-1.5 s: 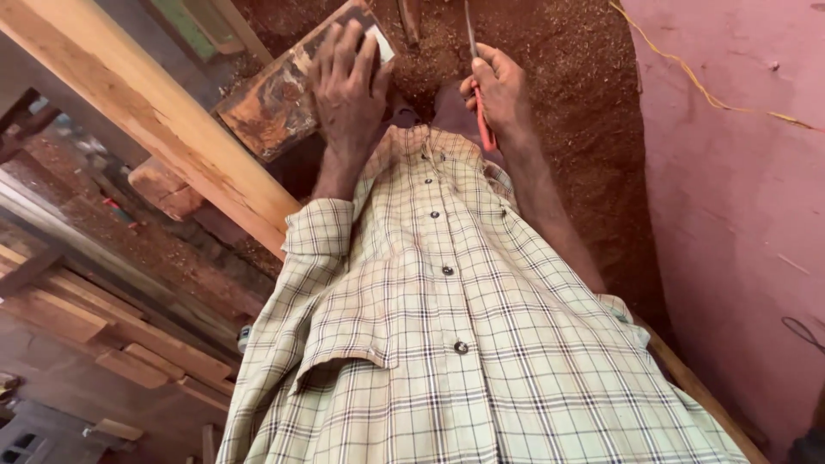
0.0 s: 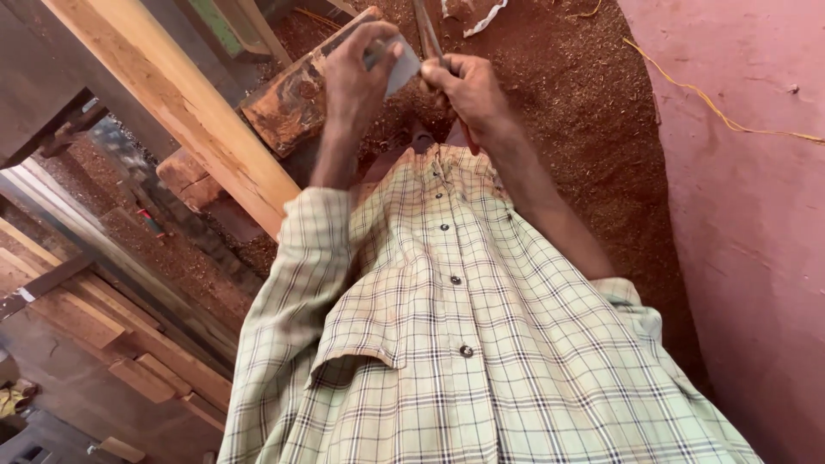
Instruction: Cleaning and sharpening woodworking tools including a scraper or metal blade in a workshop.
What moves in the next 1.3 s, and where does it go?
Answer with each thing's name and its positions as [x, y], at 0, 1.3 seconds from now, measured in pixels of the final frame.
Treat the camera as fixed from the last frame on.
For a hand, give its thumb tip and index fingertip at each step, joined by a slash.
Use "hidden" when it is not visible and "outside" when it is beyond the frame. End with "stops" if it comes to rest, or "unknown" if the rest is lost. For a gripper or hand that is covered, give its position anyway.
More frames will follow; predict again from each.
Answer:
flat metal scraper blade: [394, 64] [387, 47]
right hand: [428, 68]/[423, 77] [410, 50]/[412, 47]

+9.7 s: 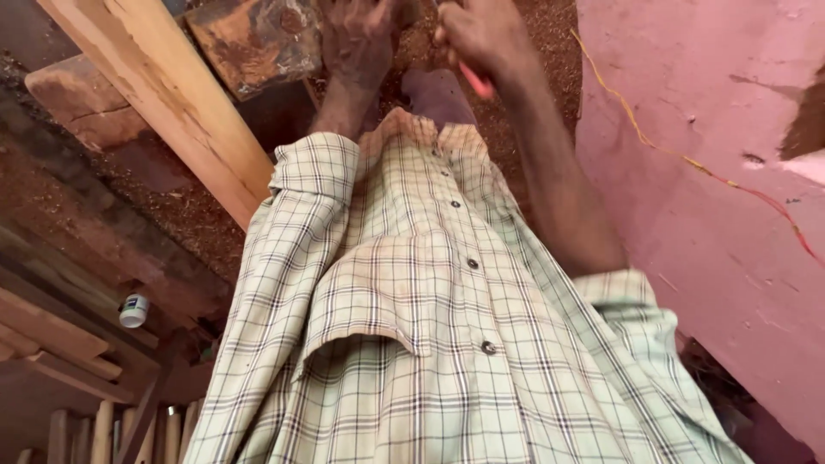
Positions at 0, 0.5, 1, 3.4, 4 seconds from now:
metal file with red handle: [462, 62] [465, 58] [444, 64] [440, 87] [459, 53]
right hand: [449, 12]/[436, 20] [445, 18]/[433, 30] [441, 17]/[436, 15] [434, 19]/outside outside/[441, 17]

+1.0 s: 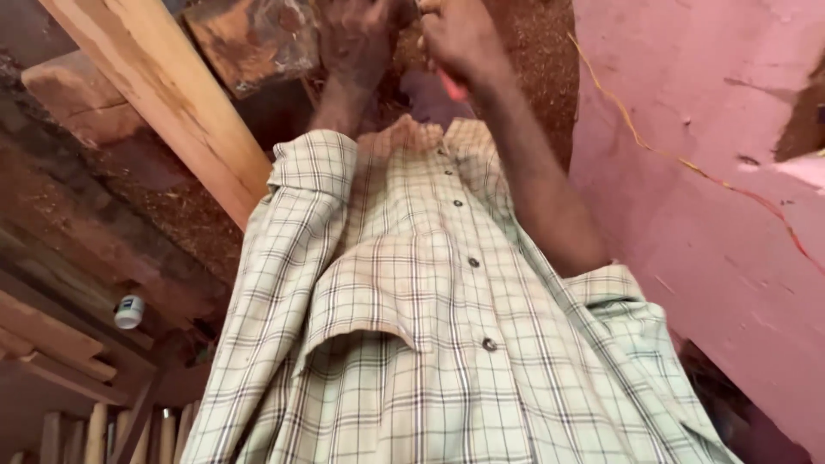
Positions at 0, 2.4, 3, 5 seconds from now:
metal file with red handle: [441, 67] [437, 89] [456, 56] [443, 83]
right hand: [438, 20]/[433, 19] [431, 23]/outside [447, 1]/[438, 21] [432, 27]/[415, 29]

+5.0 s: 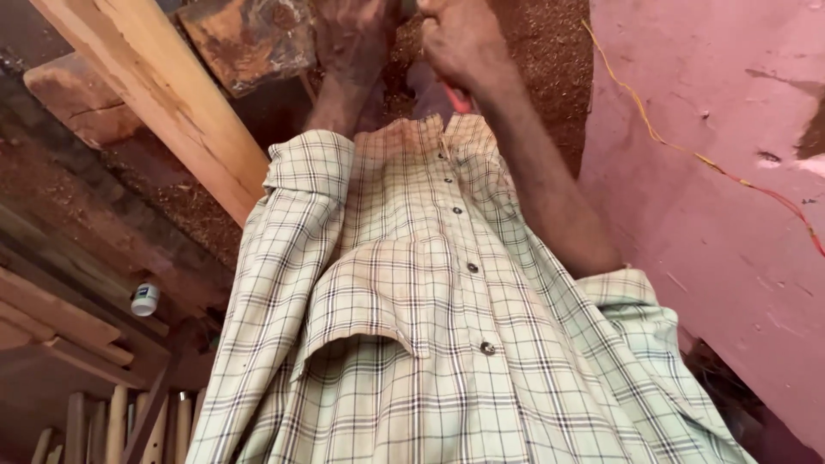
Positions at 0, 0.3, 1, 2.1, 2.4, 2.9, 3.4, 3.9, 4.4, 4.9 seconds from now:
flat metal scraper blade: hidden hidden [401, 16] outside outside outside outside outside [410, 4] outside
metal file with red handle: [447, 80] [454, 73] [499, 22] [446, 15] [439, 13] [437, 15] [425, 16] [429, 16] [425, 20] [440, 20]
right hand: [436, 23]/[419, 25] [455, 49]/[448, 35] [484, 12]/[476, 12] [425, 2]/outside [421, 0]/[423, 0] [440, 18]/[431, 6] [430, 23]/[425, 5] [433, 24]/[425, 8] [430, 20]/[426, 3] [443, 26]/outside

